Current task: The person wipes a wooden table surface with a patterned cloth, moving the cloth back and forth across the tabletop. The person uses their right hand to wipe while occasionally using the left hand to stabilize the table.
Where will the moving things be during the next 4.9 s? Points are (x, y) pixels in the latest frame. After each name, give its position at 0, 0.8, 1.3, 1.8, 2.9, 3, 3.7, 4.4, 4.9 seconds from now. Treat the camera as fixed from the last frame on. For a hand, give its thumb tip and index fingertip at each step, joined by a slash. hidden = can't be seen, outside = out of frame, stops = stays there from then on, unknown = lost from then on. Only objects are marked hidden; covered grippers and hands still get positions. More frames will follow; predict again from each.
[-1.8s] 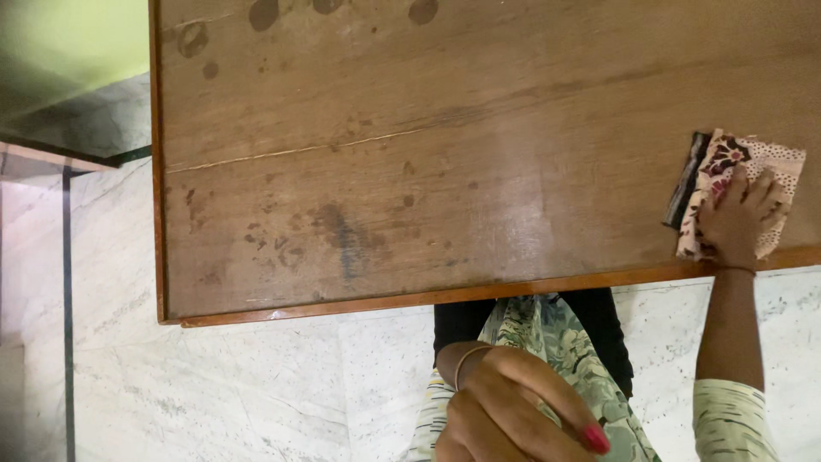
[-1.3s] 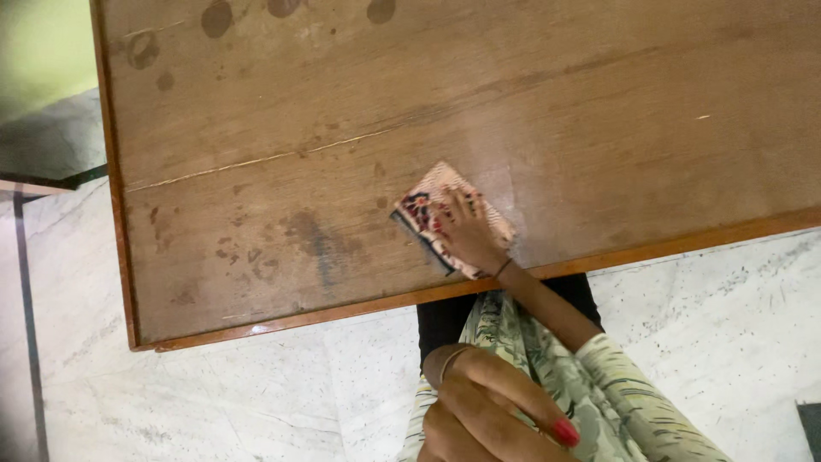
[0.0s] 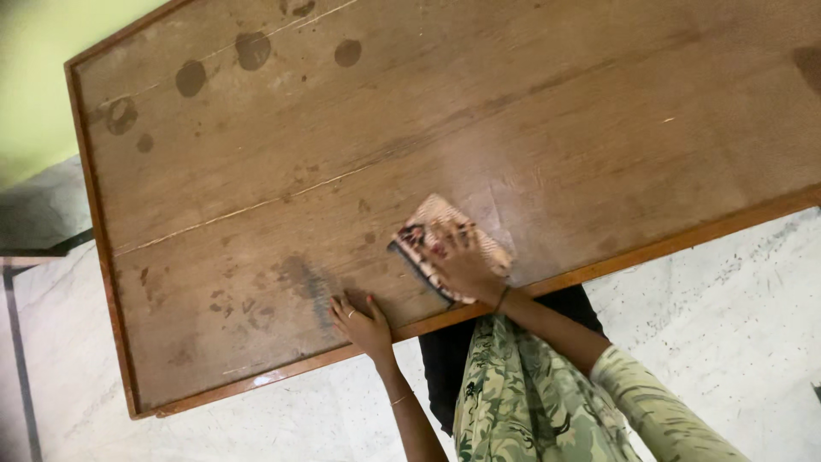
folded pink patterned cloth: (450, 250) (575, 113) (678, 176) (441, 258) (482, 238) (423, 263) (585, 121) (542, 212) (407, 204)
right hand: (434, 272)/(418, 242) (548, 111)/(561, 86) (649, 169)/(673, 140) (423, 277)/(412, 251) (451, 254)/(449, 221) (398, 283)/(386, 252) (548, 121)/(568, 98) (502, 219)/(511, 188) (386, 216)/(377, 190)

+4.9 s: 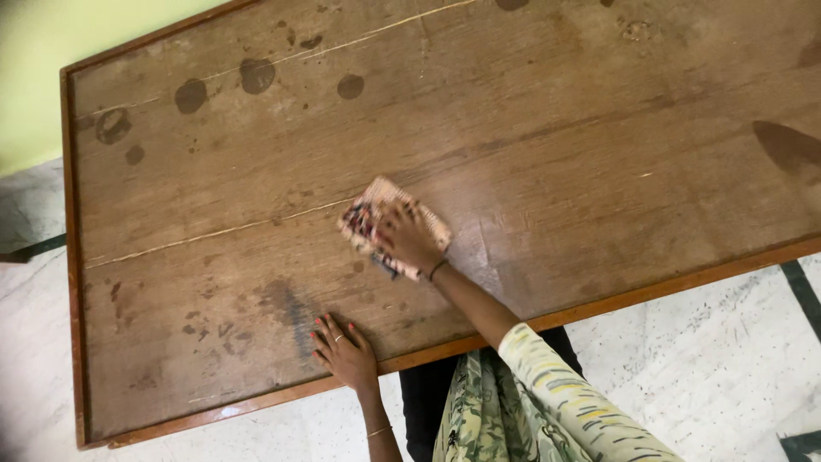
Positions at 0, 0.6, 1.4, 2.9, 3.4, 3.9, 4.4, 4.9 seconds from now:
folded pink patterned cloth: (394, 228) (677, 173) (452, 261) (275, 255) (452, 224) (252, 330) (431, 257) (482, 267)
left hand: (350, 326)/(325, 316) (349, 325)/(325, 316) (353, 324)/(325, 317) (314, 238)/(280, 234) (480, 243)/(469, 216) (280, 314)/(257, 309) (466, 264)/(447, 243) (406, 285)/(402, 268)
right hand: (372, 239)/(366, 213) (644, 157)/(670, 145) (428, 266)/(431, 236) (495, 241)/(507, 219) (504, 247)/(510, 225) (504, 247)/(510, 225) (509, 242)/(516, 222) (451, 269)/(464, 238)

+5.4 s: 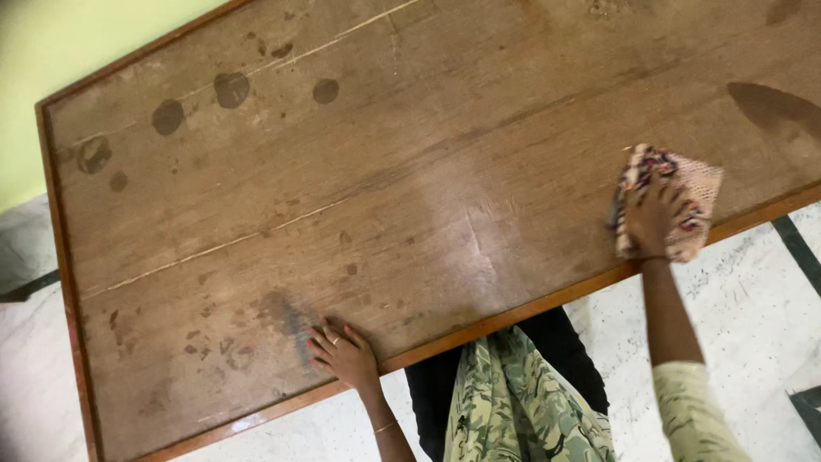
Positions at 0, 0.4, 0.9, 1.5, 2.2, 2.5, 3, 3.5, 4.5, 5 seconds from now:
folded pink patterned cloth: (667, 203) (591, 146) (368, 256) (504, 144) (619, 215) (476, 255) (564, 231) (668, 151) (414, 272) (555, 222)
right hand: (630, 183)/(656, 164) (564, 130)/(583, 103) (347, 288)/(332, 264) (470, 151)/(475, 128) (580, 203)/(601, 179) (443, 263)/(448, 233) (551, 230)/(560, 206) (638, 133)/(665, 103) (392, 290)/(381, 265) (528, 219)/(541, 189)

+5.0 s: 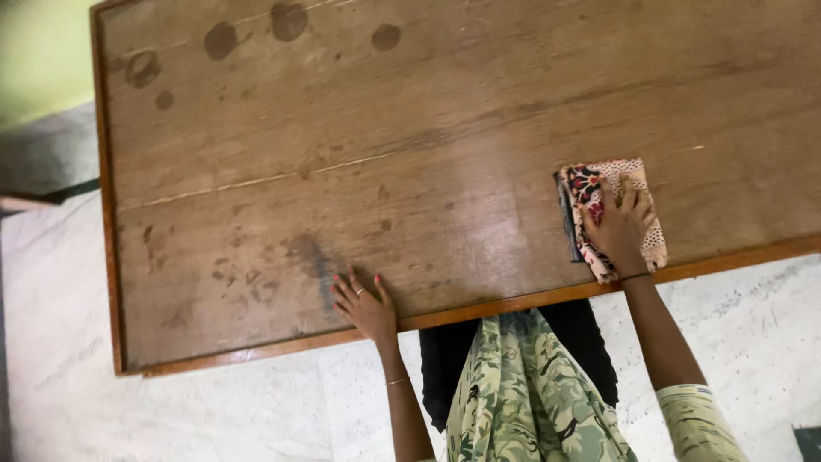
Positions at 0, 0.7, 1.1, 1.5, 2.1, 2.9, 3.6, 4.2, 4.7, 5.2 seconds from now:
folded pink patterned cloth: (611, 218) (377, 262) (392, 260) (372, 245) (245, 273) (505, 235) (621, 217) (666, 162) (396, 235) (552, 132)
left hand: (376, 276)/(347, 270) (373, 284)/(357, 271) (418, 249)/(391, 233) (395, 237)/(369, 220) (260, 246)/(230, 246) (537, 238)/(507, 207) (404, 273)/(376, 262) (416, 273)/(391, 260) (416, 272)/(379, 264) (412, 275)/(376, 264)
right hand: (583, 210)/(603, 181) (370, 257)/(372, 230) (532, 213)/(556, 192) (552, 208)/(572, 191) (551, 213)/(569, 197) (550, 221)/(568, 200) (610, 221)/(619, 196) (644, 154)/(661, 132) (387, 248)/(379, 230) (519, 154)/(529, 130)

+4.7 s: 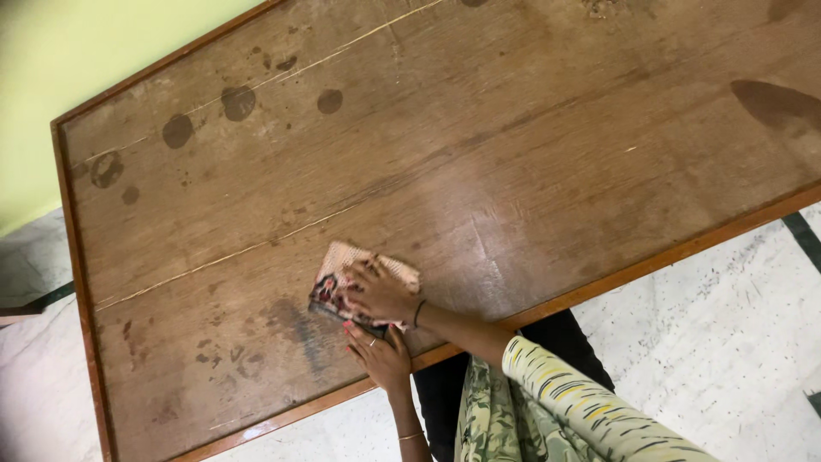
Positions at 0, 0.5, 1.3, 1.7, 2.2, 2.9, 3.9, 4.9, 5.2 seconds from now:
folded pink patterned cloth: (364, 287) (498, 158) (579, 217) (444, 283) (626, 205) (534, 242) (669, 185) (353, 320) (295, 327)
left hand: (390, 323)/(350, 322) (387, 326)/(349, 322) (391, 325)/(353, 320) (391, 326)/(355, 320) (389, 326)/(351, 322) (390, 325)/(351, 321) (387, 324)/(350, 320) (368, 319)/(341, 316) (314, 312)/(282, 321)
right hand: (357, 303)/(347, 286) (471, 184)/(476, 160) (556, 213)/(574, 189) (428, 300)/(424, 270) (597, 206)/(617, 175) (512, 260)/(517, 223) (641, 179)/(674, 152) (415, 269)/(419, 240) (485, 242)/(494, 217)

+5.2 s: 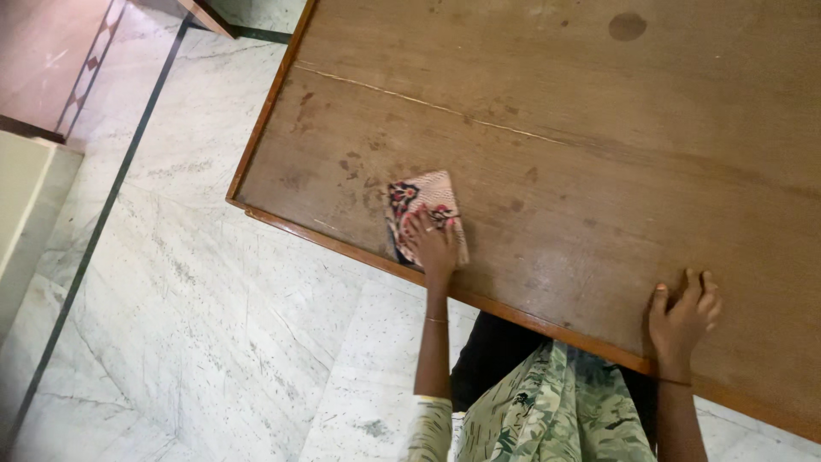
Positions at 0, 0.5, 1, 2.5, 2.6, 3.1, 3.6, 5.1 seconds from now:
folded pink patterned cloth: (426, 219) (361, 206) (512, 243) (632, 222) (644, 245) (412, 231) (488, 262) (813, 365)
left hand: (450, 220)/(419, 207) (391, 198)/(362, 187) (543, 267)/(525, 234) (653, 254)/(653, 217) (657, 283)/(663, 247) (441, 228)/(420, 206) (523, 268)/(500, 240) (457, 255)/(444, 240)
right hand: (660, 285)/(690, 270) (652, 280)/(676, 269) (649, 286)/(676, 271) (645, 292)/(670, 276) (648, 293)/(676, 279) (649, 296)/(677, 282) (659, 301)/(681, 284) (786, 325)/outside

